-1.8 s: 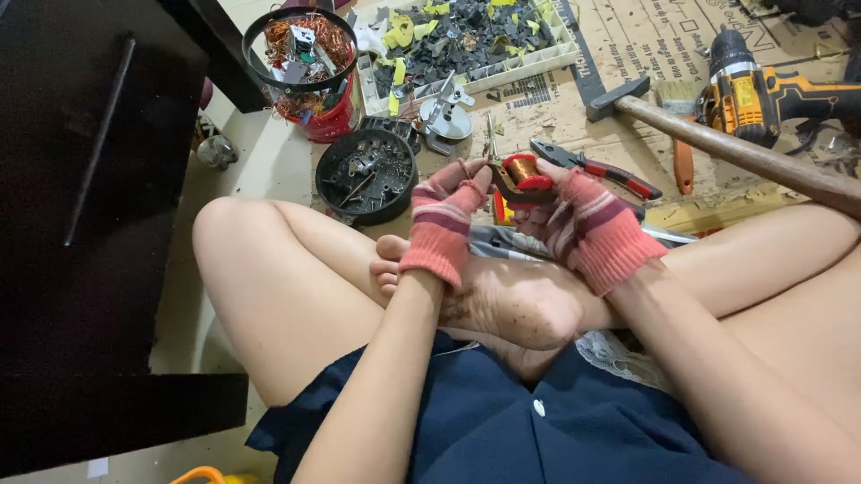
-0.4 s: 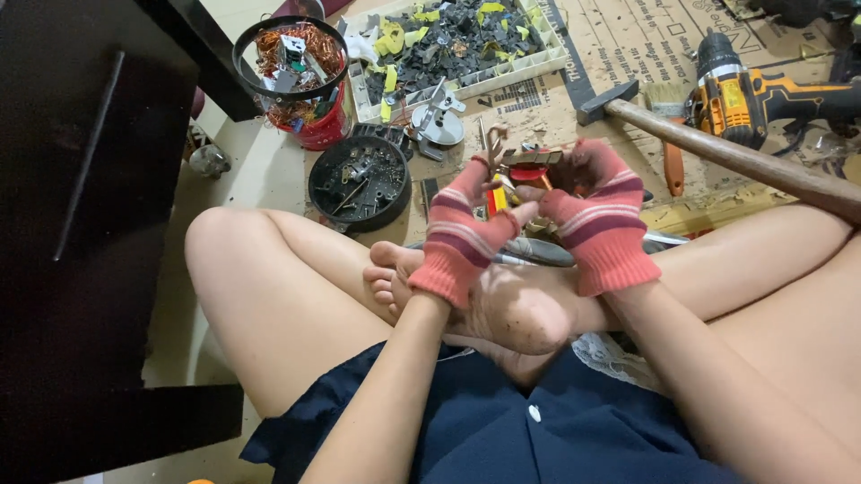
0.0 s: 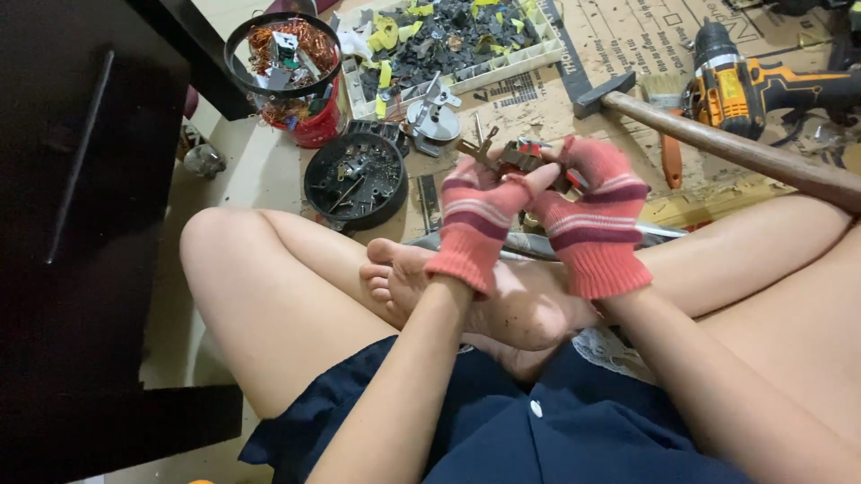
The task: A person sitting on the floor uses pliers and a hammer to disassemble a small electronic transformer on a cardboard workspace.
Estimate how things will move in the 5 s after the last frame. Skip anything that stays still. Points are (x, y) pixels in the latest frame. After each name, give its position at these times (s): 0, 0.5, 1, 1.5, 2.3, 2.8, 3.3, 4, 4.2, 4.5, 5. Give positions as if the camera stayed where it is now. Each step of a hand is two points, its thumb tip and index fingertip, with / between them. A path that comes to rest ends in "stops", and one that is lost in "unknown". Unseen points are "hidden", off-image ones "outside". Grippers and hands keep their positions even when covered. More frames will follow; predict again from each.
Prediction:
small transformer with copper coil, red bobbin and metal frame: (522, 160) (505, 185) (521, 195) (500, 184) (503, 187) (523, 183) (524, 186) (555, 156) (554, 156) (557, 156) (553, 163)
left hand: (537, 149)/(518, 151) (491, 152)/(504, 153) (534, 216)/(515, 170) (498, 222)/(476, 147) (500, 235)/(478, 152) (532, 232)/(520, 152) (540, 212)/(517, 142) (534, 158)/(536, 165) (537, 160)/(537, 163) (531, 161)/(536, 169) (517, 177)/(524, 188)
right hand: (545, 164)/(545, 149) (508, 202)/(504, 166) (547, 161)/(533, 157) (524, 197)/(505, 188) (522, 194)/(507, 185) (523, 201)/(507, 191) (519, 200)/(520, 205) (525, 187)/(550, 152) (525, 178)/(549, 145) (518, 185)/(549, 154) (530, 201)/(556, 147)

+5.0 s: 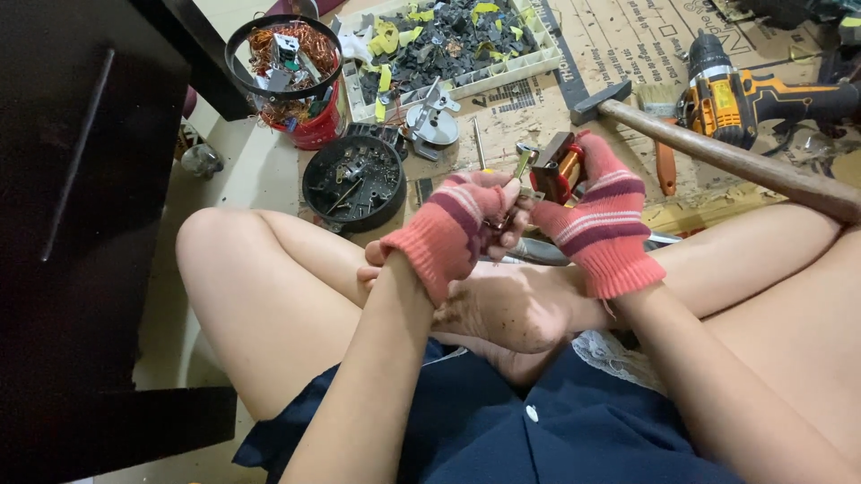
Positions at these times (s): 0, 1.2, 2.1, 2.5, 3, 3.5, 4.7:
small transformer with copper coil, red bobbin and metal frame: (556, 169) (537, 181) (532, 187) (548, 203) (513, 203) (488, 213) (477, 206)
left hand: (519, 183)/(526, 194) (563, 135)/(555, 157) (558, 226)/(538, 150) (602, 249)/(559, 178) (525, 241)/(503, 166) (509, 246)/(497, 188) (505, 233)/(467, 162)
right hand: (532, 207)/(558, 154) (505, 252)/(517, 219) (516, 215)/(522, 219) (578, 120)/(532, 159) (532, 136)/(534, 121) (500, 258)/(519, 147) (516, 229)/(522, 180)

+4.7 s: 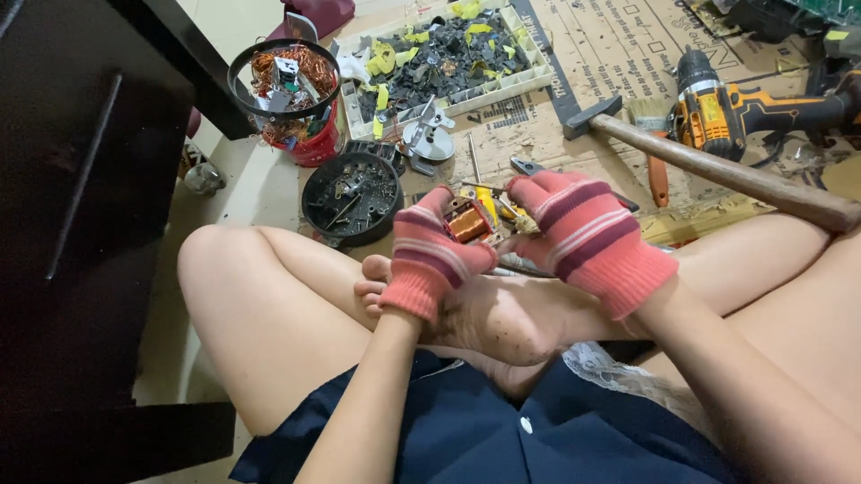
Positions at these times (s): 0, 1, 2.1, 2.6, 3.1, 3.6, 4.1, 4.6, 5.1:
small transformer with copper coil, red bobbin and metal frame: (468, 222) (515, 197) (536, 235) (535, 216) (523, 204) (544, 98) (505, 54) (489, 105) (508, 151)
left hand: (495, 248)/(458, 179) (495, 257)/(487, 179) (505, 248)/(532, 180) (501, 236)/(539, 176) (505, 228)/(528, 180) (565, 98)/(562, 93) (446, 18)/(576, 26) (453, 74)/(539, 93) (484, 97)/(531, 137)
right hand: (507, 243)/(512, 196) (480, 231)/(543, 189) (529, 261)/(548, 181) (527, 255)/(550, 196) (521, 243)/(540, 195) (632, 140)/(584, 157) (624, 140)/(584, 166) (610, 147)/(571, 169) (582, 156)/(555, 174)

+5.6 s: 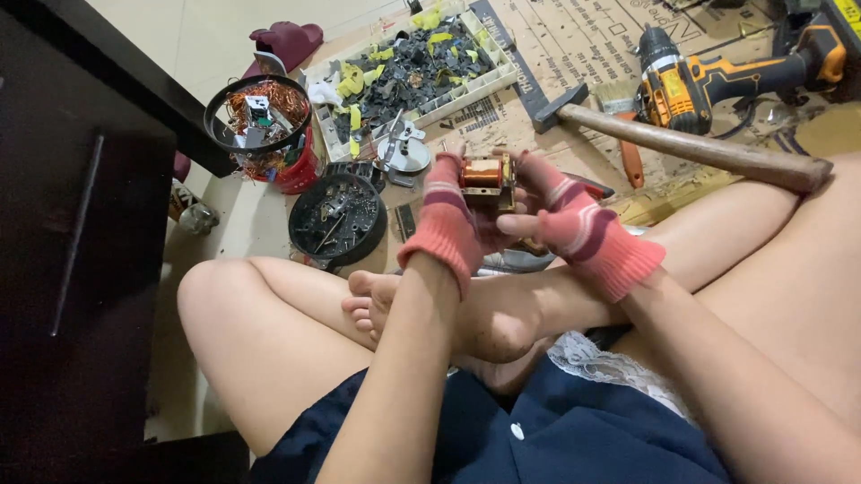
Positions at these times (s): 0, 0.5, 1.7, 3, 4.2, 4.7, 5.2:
small transformer with copper coil, red bobbin and metal frame: (487, 179) (520, 159) (472, 138) (497, 169) (493, 208) (489, 202) (495, 197)
left hand: (473, 135)/(495, 174) (498, 149)/(545, 209) (421, 96)/(480, 109) (474, 95)/(471, 139) (479, 147)/(499, 187) (484, 153)/(485, 190) (468, 148)/(486, 185)
right hand: (486, 239)/(489, 152) (523, 164)/(509, 158) (521, 179)/(525, 156) (530, 209)/(511, 161) (483, 190)/(494, 196) (482, 202)/(494, 205) (497, 198)/(508, 195)

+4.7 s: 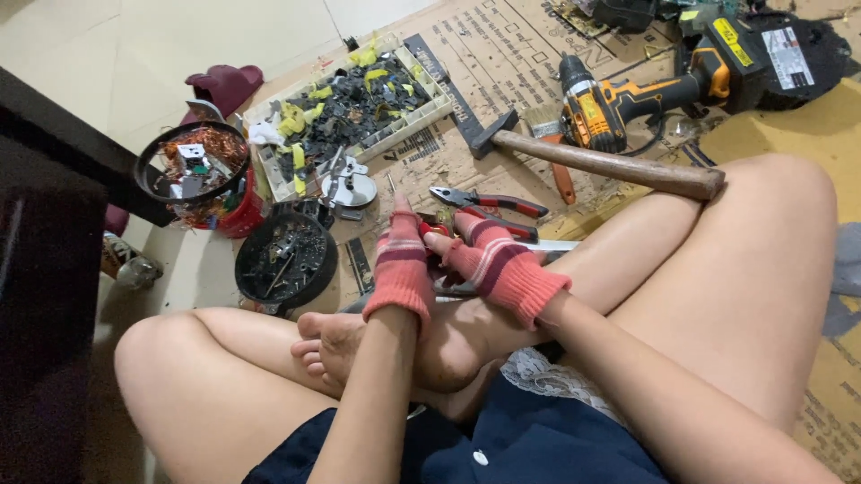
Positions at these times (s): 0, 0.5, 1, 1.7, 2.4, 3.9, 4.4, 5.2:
small transformer with copper coil, red bobbin and metal frame: (430, 235) (436, 230) (429, 219) (432, 218) (437, 223) (429, 228) (433, 223) (448, 219)
left hand: (418, 192)/(428, 223) (405, 187)/(430, 217) (394, 180)/(427, 200) (406, 188)/(423, 209) (417, 184)/(438, 214) (391, 161)/(436, 188) (404, 172)/(447, 189) (414, 181)/(469, 192)
right hand: (422, 238)/(437, 237) (434, 234)/(448, 227) (421, 239)/(430, 222) (435, 216)/(441, 212) (447, 226)/(450, 233) (479, 197)/(481, 197) (468, 202)/(471, 203) (489, 209)/(482, 202)

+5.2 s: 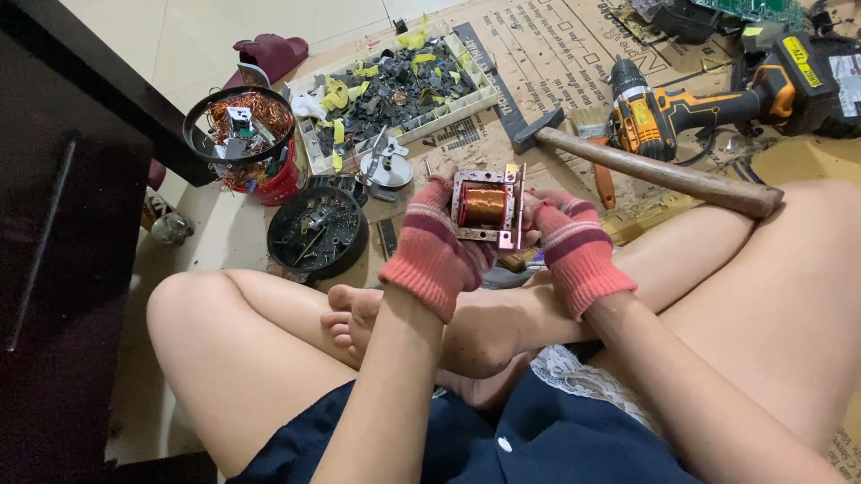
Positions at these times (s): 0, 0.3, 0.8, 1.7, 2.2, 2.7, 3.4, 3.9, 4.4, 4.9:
small transformer with copper coil, red bobbin and metal frame: (487, 207) (489, 209) (485, 209) (460, 215) (455, 217) (430, 203) (437, 205) (471, 218) (465, 208) (480, 217)
left hand: (460, 165)/(515, 181) (472, 148)/(513, 182) (453, 154)/(511, 180) (398, 164)/(466, 165) (390, 173)/(451, 160) (375, 177)/(415, 174) (393, 172)/(426, 173) (449, 184)/(472, 184) (439, 173)/(464, 170) (455, 175)/(481, 186)
right hand: (527, 202)/(519, 195) (532, 201)/(518, 195) (523, 200)/(514, 198) (502, 184)/(477, 208) (484, 209)/(471, 203) (478, 247)/(466, 216) (493, 221)/(481, 201) (497, 209)/(493, 201) (537, 191)/(526, 202) (508, 217)/(495, 235)

